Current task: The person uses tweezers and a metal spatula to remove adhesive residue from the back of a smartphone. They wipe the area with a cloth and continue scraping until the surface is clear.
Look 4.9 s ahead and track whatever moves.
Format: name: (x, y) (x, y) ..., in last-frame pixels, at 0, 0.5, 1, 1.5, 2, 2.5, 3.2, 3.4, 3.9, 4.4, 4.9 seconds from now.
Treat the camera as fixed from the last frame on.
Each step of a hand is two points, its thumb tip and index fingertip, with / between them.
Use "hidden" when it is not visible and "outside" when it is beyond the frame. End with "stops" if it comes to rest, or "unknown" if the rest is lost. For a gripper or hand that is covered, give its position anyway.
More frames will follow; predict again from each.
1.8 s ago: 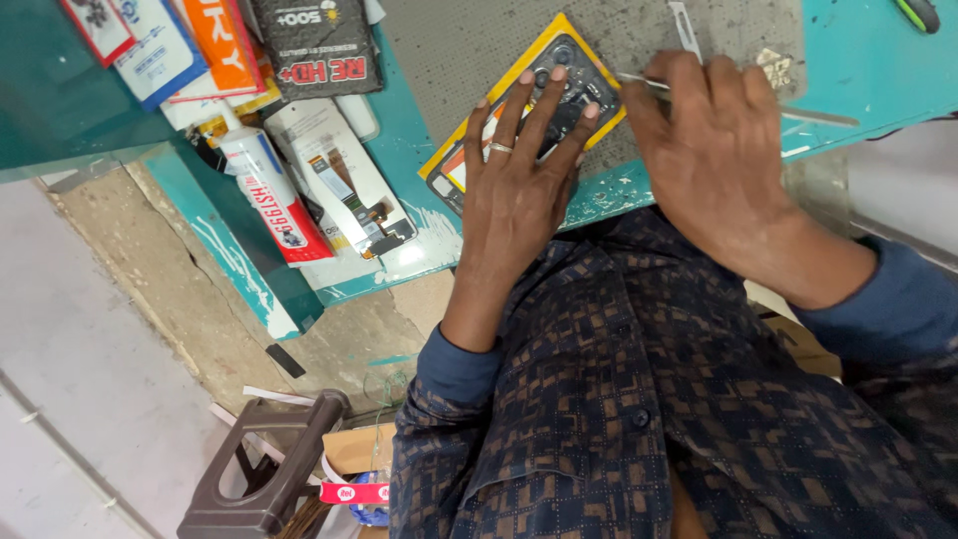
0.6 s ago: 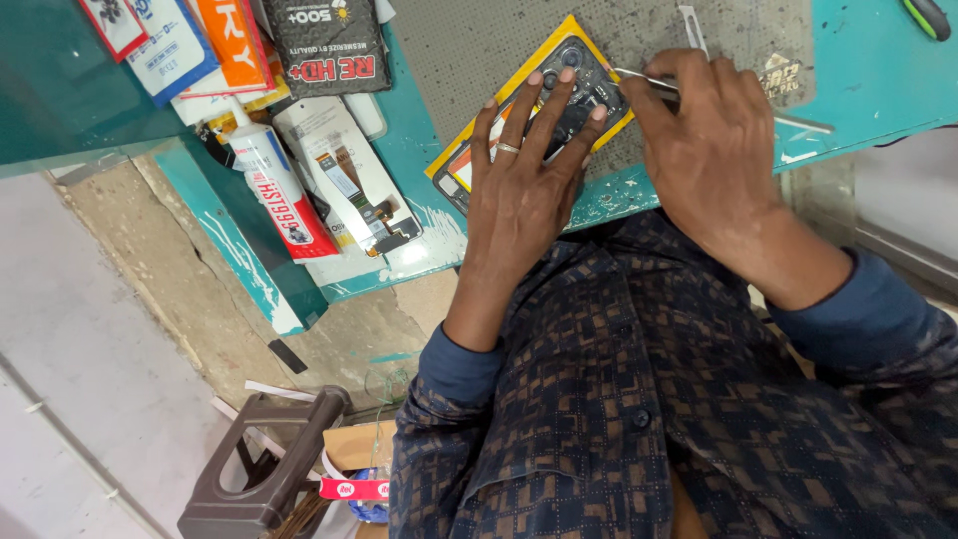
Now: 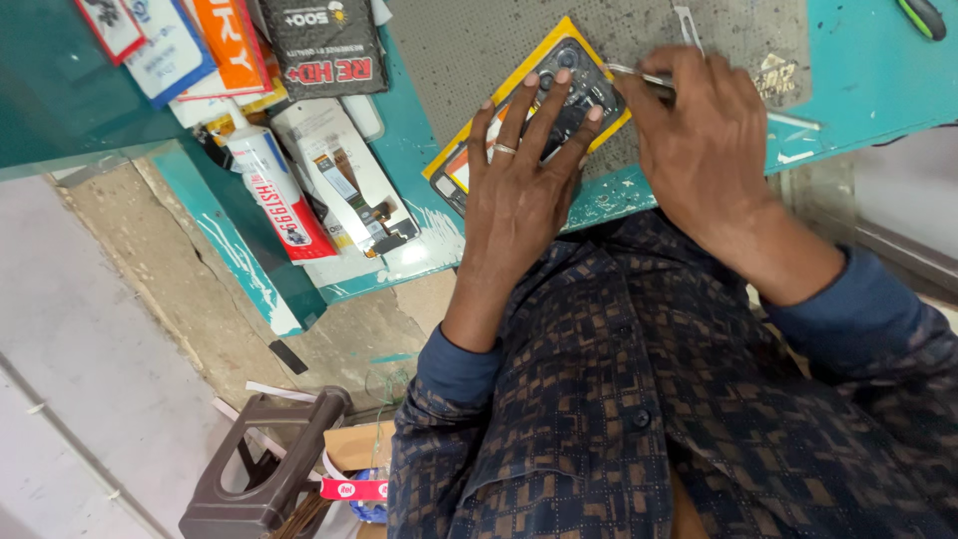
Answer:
metal tweezers: (713, 96) (716, 101) (711, 98) (709, 91) (700, 74) (692, 67) (689, 79) (679, 64) (709, 96) (743, 141) (734, 135)
right hand: (647, 106)/(626, 80) (647, 108)/(624, 77) (653, 107)/(626, 72) (643, 103)/(622, 71) (634, 92)/(613, 59) (622, 89)/(606, 49) (617, 95)/(601, 53) (610, 82)/(601, 41) (641, 111)/(623, 82) (660, 141)/(644, 110) (654, 130)/(649, 109)

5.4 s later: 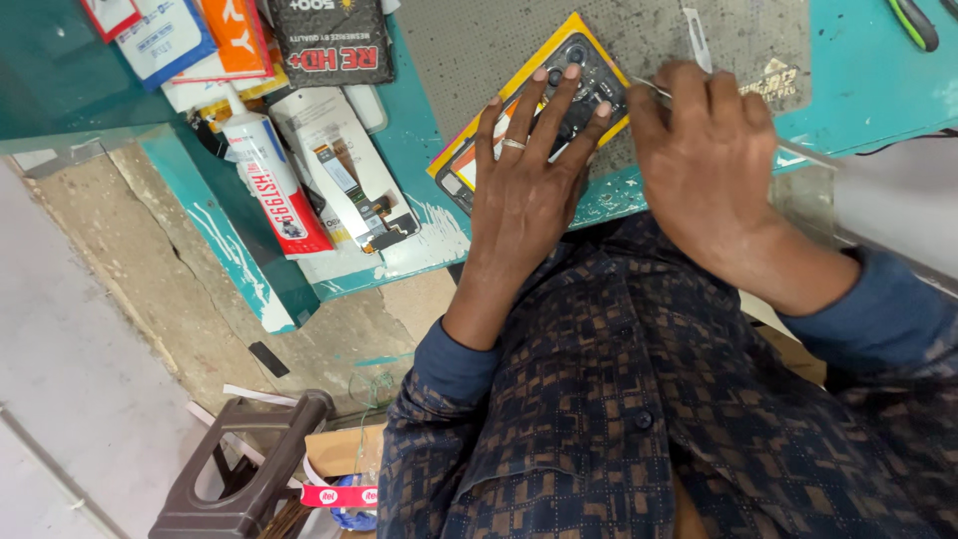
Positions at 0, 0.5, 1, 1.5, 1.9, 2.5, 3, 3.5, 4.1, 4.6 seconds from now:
metal tweezers: (737, 123) (702, 80) (751, 122) (771, 41) stops
green toothbrush: (909, 18) (909, 18) (909, 18) (795, 64) (721, 94) (673, 85) (756, 96) (713, 148) (686, 120) (763, 157)
right hand: (653, 118)/(646, 94) (627, 89)/(620, 56) (676, 112)/(657, 96) outside (694, 95)/(676, 55) (661, 117)/(627, 56) (736, 122)/(712, 81) (685, 161)/(656, 109) (674, 141)/(644, 86) (732, 172)/(704, 135)

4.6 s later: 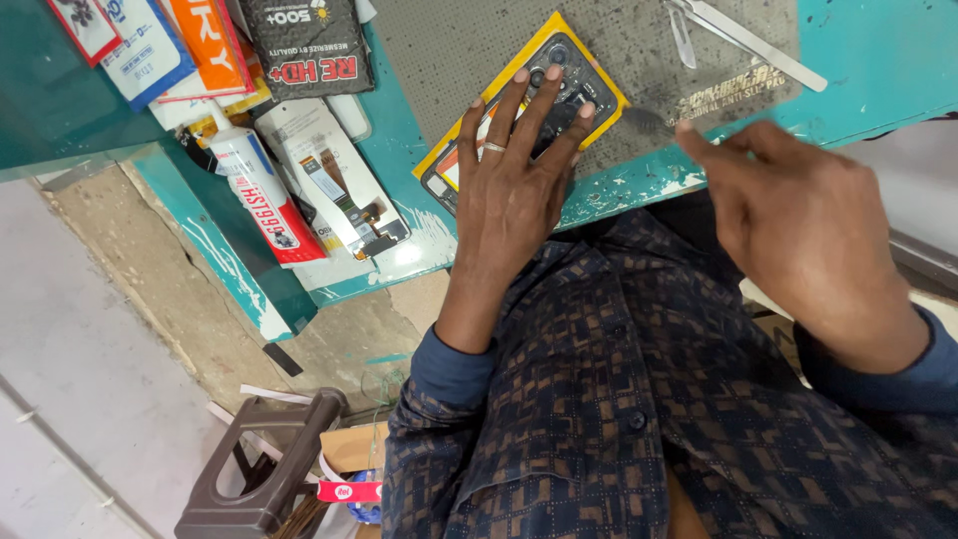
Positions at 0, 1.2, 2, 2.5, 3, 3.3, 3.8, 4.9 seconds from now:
metal tweezers: (748, 40) (748, 40) (776, 45) (951, 43) (948, 55) (710, 118) (646, 169) (666, 217)
green toothbrush: (745, 156) (860, 9) (863, 26) stops
stained pale cloth: hidden hidden hidden hidden hidden (681, 51) (604, 74) (629, 111)
right hand: (715, 171)/(685, 135) (841, 25)/(848, 3) (761, 49)/(771, 25) (923, 51)/(940, 34) (897, 72)/(924, 48) (704, 117)/(714, 99) (648, 167)/(650, 149) (684, 200)/(668, 212)

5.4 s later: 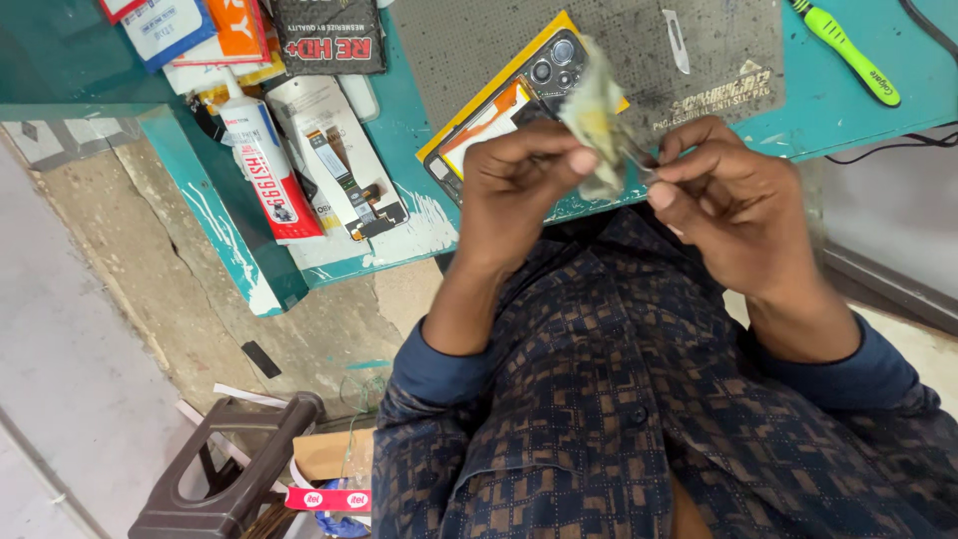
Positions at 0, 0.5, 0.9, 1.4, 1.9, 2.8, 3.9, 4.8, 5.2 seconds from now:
metal tweezers: (647, 169) (659, 177) (723, 136) (690, 122) (699, 134) (646, 200) (690, 28) (652, 163) (620, 176)
stained pale cloth: (596, 117) (428, 51) (477, 31) (478, 2) stops
left hand: (578, 161)/(579, 148) (411, 68)/(411, 66) (465, 50)/(445, 40) (582, 142)/(604, 98) (581, 139)/(600, 98) (606, 155)/(609, 148) (586, 137)/(554, 74) (588, 127)/(553, 62) (584, 128)/(552, 64)
right hand: (659, 195)/(659, 186) (671, 193)/(670, 183) (704, 133)/(698, 116) (660, 130)/(631, 108) (651, 136)/(623, 104) (658, 159)/(650, 144) (664, 54)/(697, 17) (614, 121)/(630, 114) (604, 127)/(596, 111)

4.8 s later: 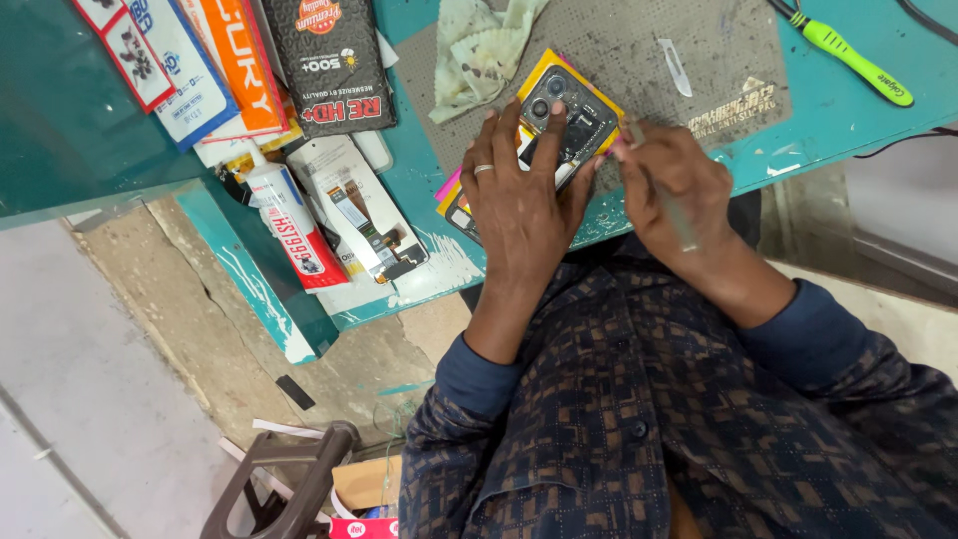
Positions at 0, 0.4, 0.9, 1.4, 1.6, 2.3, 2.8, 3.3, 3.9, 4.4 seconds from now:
metal tweezers: (663, 192) (632, 206) (655, 212) (672, 60) (656, 55) (681, 71) (655, 72) (633, 79) (730, 86) (730, 84)
left hand: (596, 160)/(556, 105) (592, 162)/(555, 107) (596, 160)/(557, 104) (598, 161)/(558, 105) (598, 162)/(561, 106) (594, 173)/(564, 111) (595, 173)/(565, 112) (595, 172)/(565, 111) (626, 153)/(613, 126) (624, 132)/(609, 129)
right hand: (621, 152)/(636, 148) (612, 159)/(603, 148) (628, 167)/(625, 156) (645, 86)/(677, 96) (636, 78)/(658, 87) (672, 87)/(672, 57) (649, 94)/(650, 71) (626, 83)/(633, 90) (730, 87)/(765, 52) (728, 88)/(764, 50)

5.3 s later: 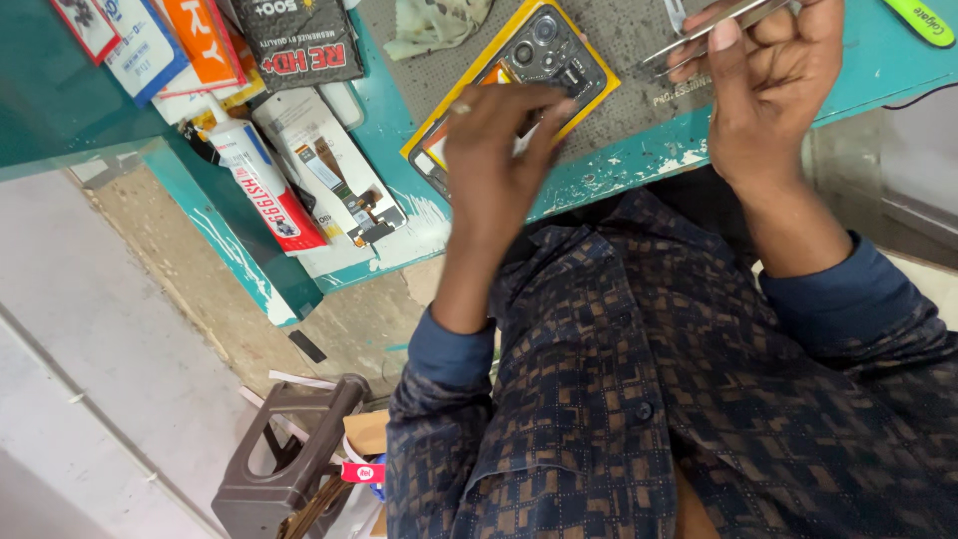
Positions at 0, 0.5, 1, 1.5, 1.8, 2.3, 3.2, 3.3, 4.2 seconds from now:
metal tweezers: (721, 22) (714, 25) (714, 29) (700, 26) (653, 28) (640, 29) (626, 40) (638, 39) (708, 35)
left hand: (558, 106)/(552, 97) (605, 84)/(587, 85) (609, 91)/(595, 86) (553, 120)/(538, 101) (596, 108)/(580, 85) (593, 106)/(576, 83) (590, 106)/(581, 84) (592, 105)/(583, 82) (597, 81)/(590, 76)
right hand: (720, 23)/outside (714, 26)/outside (714, 29)/outside (689, 32)/(706, 14) (641, 46)/(651, 19) (624, 46)/(635, 13) (635, 23)/(620, 36) (653, 24)/(634, 30) (699, 37)/(710, 30)

